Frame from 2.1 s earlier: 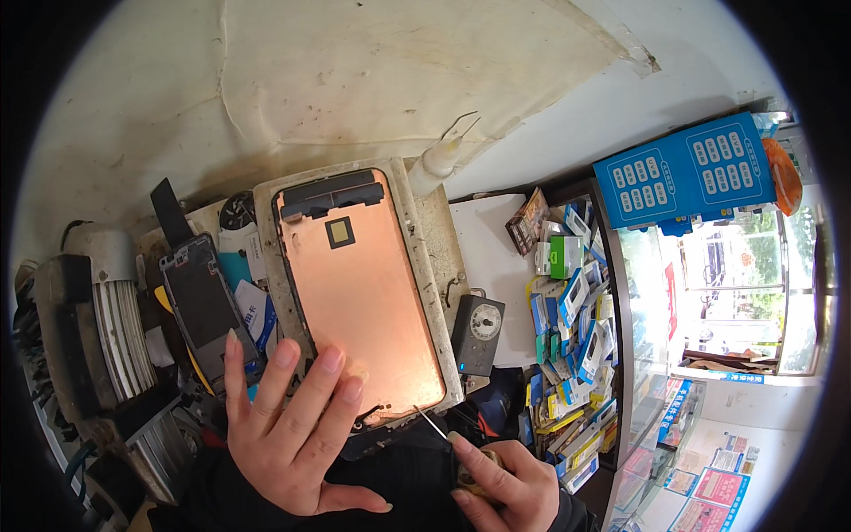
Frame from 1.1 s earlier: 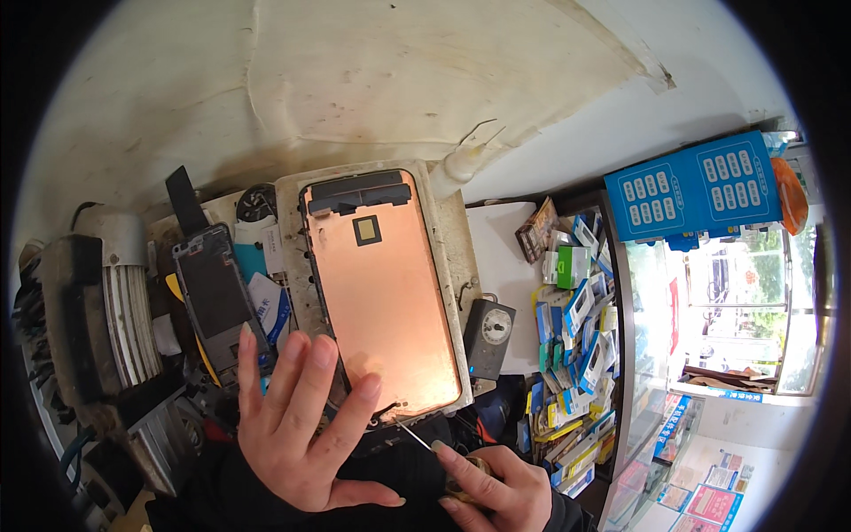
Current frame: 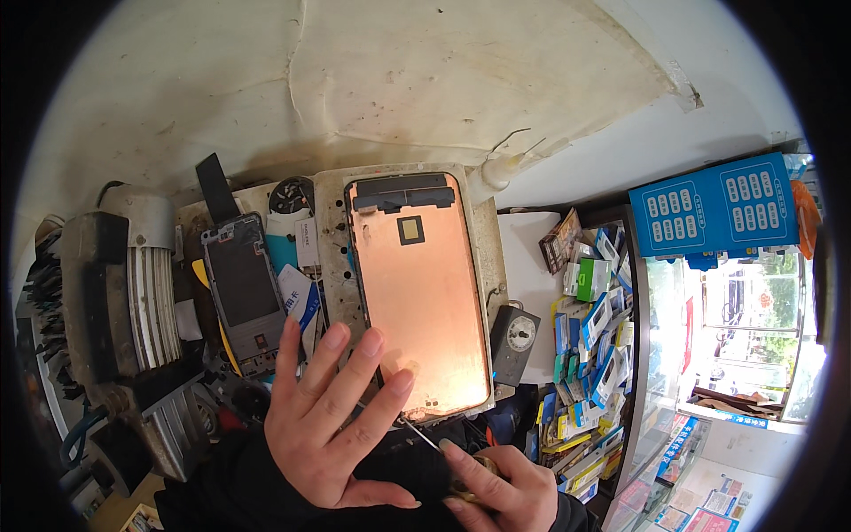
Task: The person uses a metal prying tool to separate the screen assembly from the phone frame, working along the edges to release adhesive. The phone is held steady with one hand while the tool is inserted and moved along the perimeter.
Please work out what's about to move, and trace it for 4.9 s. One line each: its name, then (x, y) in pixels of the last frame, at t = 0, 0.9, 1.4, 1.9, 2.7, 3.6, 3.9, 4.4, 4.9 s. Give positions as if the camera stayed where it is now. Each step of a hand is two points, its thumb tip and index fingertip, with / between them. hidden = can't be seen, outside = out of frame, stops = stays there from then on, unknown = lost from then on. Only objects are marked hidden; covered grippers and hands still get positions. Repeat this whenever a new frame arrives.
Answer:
yellow-handled metal prying tool: (471, 473) (482, 472) (478, 475) (477, 475) (469, 477) (467, 473) (465, 472) (463, 466) (468, 456)
right hand: (458, 494)/(448, 447) (468, 494)/(459, 447) (468, 497)/(459, 450) (468, 497)/(457, 451) (456, 499)/(445, 453) (459, 492)/(456, 437) (454, 491)/(454, 437) (455, 485)/(449, 431) (463, 479)/(450, 422)

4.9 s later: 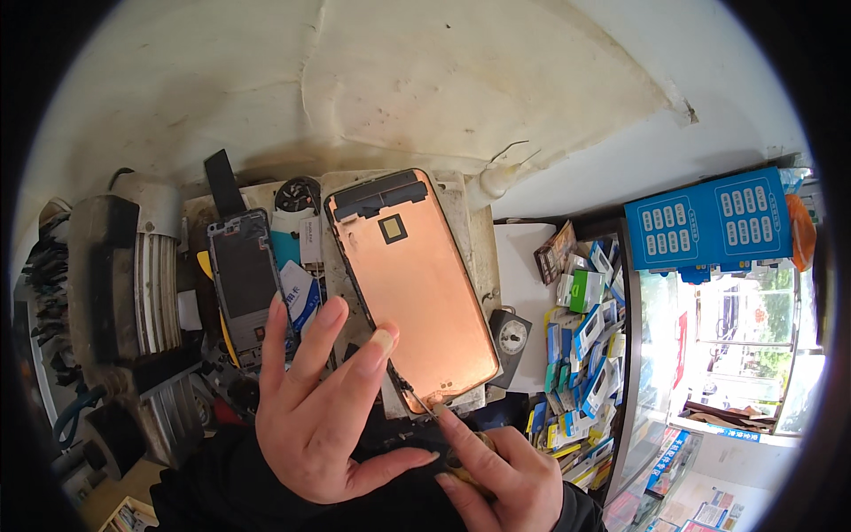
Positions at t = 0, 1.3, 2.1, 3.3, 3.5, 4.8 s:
yellow-handled metal prying tool: (459, 450) (478, 426) (484, 426) (485, 434) (493, 425) (482, 525)
left hand: (426, 453)/(382, 339) (410, 402)/(395, 331) (406, 394)/(408, 323) (414, 390)/(411, 280) (411, 389)/(411, 278) outside
right hand: (454, 474)/(442, 415) (471, 449)/(452, 387) (475, 450)/(454, 388) (479, 457)/(464, 391) (486, 449)/(472, 384) outside

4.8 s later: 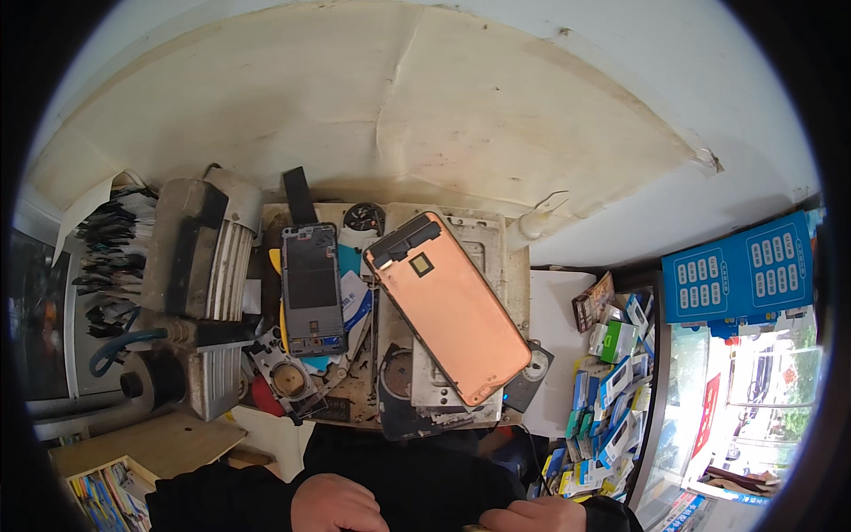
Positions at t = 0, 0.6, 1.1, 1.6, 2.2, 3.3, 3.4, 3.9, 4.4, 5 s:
copper-backed phone screen assembly: (448, 307) (448, 307) (440, 311) (437, 313) (435, 314) (441, 313) (441, 311) (439, 336) (448, 319) (455, 313)
yellow-handled metal prying tool: (476, 527) (536, 489) (528, 463) (522, 463) (505, 472) (571, 405) (581, 388) (590, 351) (562, 306) (585, 335)
left hand: outside (357, 430)/(356, 400) (444, 476)/(425, 367) (456, 463)/(438, 350) (457, 462)/(438, 349) (288, 252)/(342, 233) (288, 281)/(333, 253) (327, 409)/(321, 339) (362, 448)/(357, 366) (420, 459)/(401, 388)
right hand: outside (518, 513)/(522, 466) (523, 485)/(521, 437) (515, 484)/(511, 437) (497, 488)/(498, 439) (553, 423)/(566, 339) (560, 403)/(572, 320) (569, 366)/(571, 295) (535, 337)/(543, 251) (553, 377)/(568, 280)

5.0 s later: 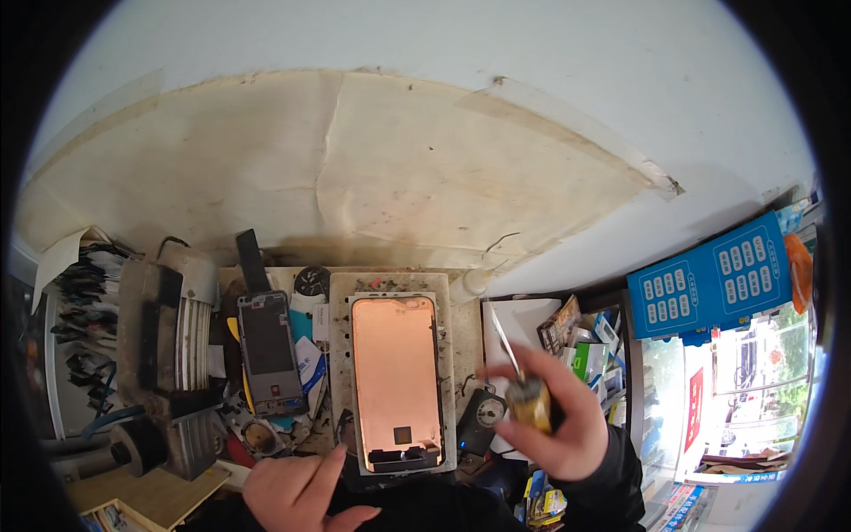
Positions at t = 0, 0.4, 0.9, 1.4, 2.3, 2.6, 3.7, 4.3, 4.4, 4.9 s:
yellow-handled metal prying tool: (527, 396) outside (533, 512) (600, 414) (510, 497) (672, 527) (542, 329) (541, 331) (540, 332) (534, 352)
left hand: (378, 512)/(352, 455) outside (317, 510)/(315, 501) (318, 488)/(311, 479) (305, 503)/(291, 485) (304, 501)/(299, 486) (420, 495)/(400, 379) unknown
right hand: (498, 435)/(506, 347) outside/(450, 531) (527, 521)/(518, 485) (586, 441)/(592, 375) (513, 500)/(517, 471) (674, 529)/(687, 482) (541, 374)/(500, 319) (539, 379)/(493, 327) (538, 381)/(493, 330) (531, 396)/(487, 353)

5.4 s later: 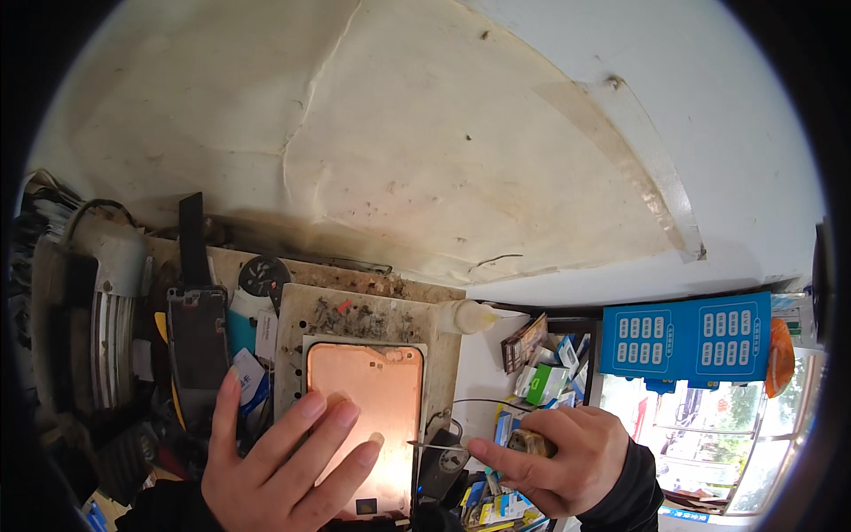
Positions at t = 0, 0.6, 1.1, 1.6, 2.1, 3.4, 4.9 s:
yellow-handled metal prying tool: (523, 446) (525, 451) (525, 457) (514, 455) (513, 460) (499, 501) (530, 513)
left hand: outside/(370, 443) outside/(365, 436) outside/(350, 444) outside/(347, 443) outside/(349, 444) outside/(347, 423) outside/(269, 531)
right hand: (508, 482)/(472, 446) (509, 488)/(475, 456) (512, 492)/(474, 462) (494, 488)/(464, 458) (495, 490)/(465, 464) (494, 518)/(460, 505) outside/(503, 512)

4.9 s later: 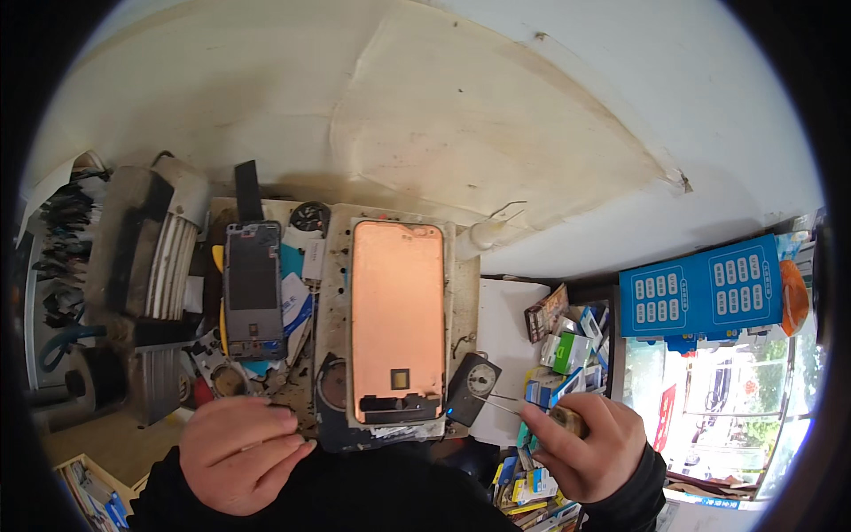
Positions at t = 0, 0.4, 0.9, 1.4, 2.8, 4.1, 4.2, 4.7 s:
yellow-handled metal prying tool: (558, 419) (544, 399) (544, 399) (546, 399) (548, 409) (557, 417) (543, 448) (495, 510)
left hand: (306, 460)/(299, 427) (378, 379)/(360, 278) (371, 370)/(362, 275) (371, 372)/(359, 277) (359, 375)/(354, 274) (387, 422)/(372, 320) (425, 481)/(421, 436) outside/(362, 514)
right hand: (540, 459)/(531, 411) (535, 432)/(505, 390) (529, 427)/(498, 391) (538, 432)/(500, 391) (541, 432)/(498, 408) (534, 455)/(513, 417) (531, 465)/(499, 447) (505, 500)/(463, 506)

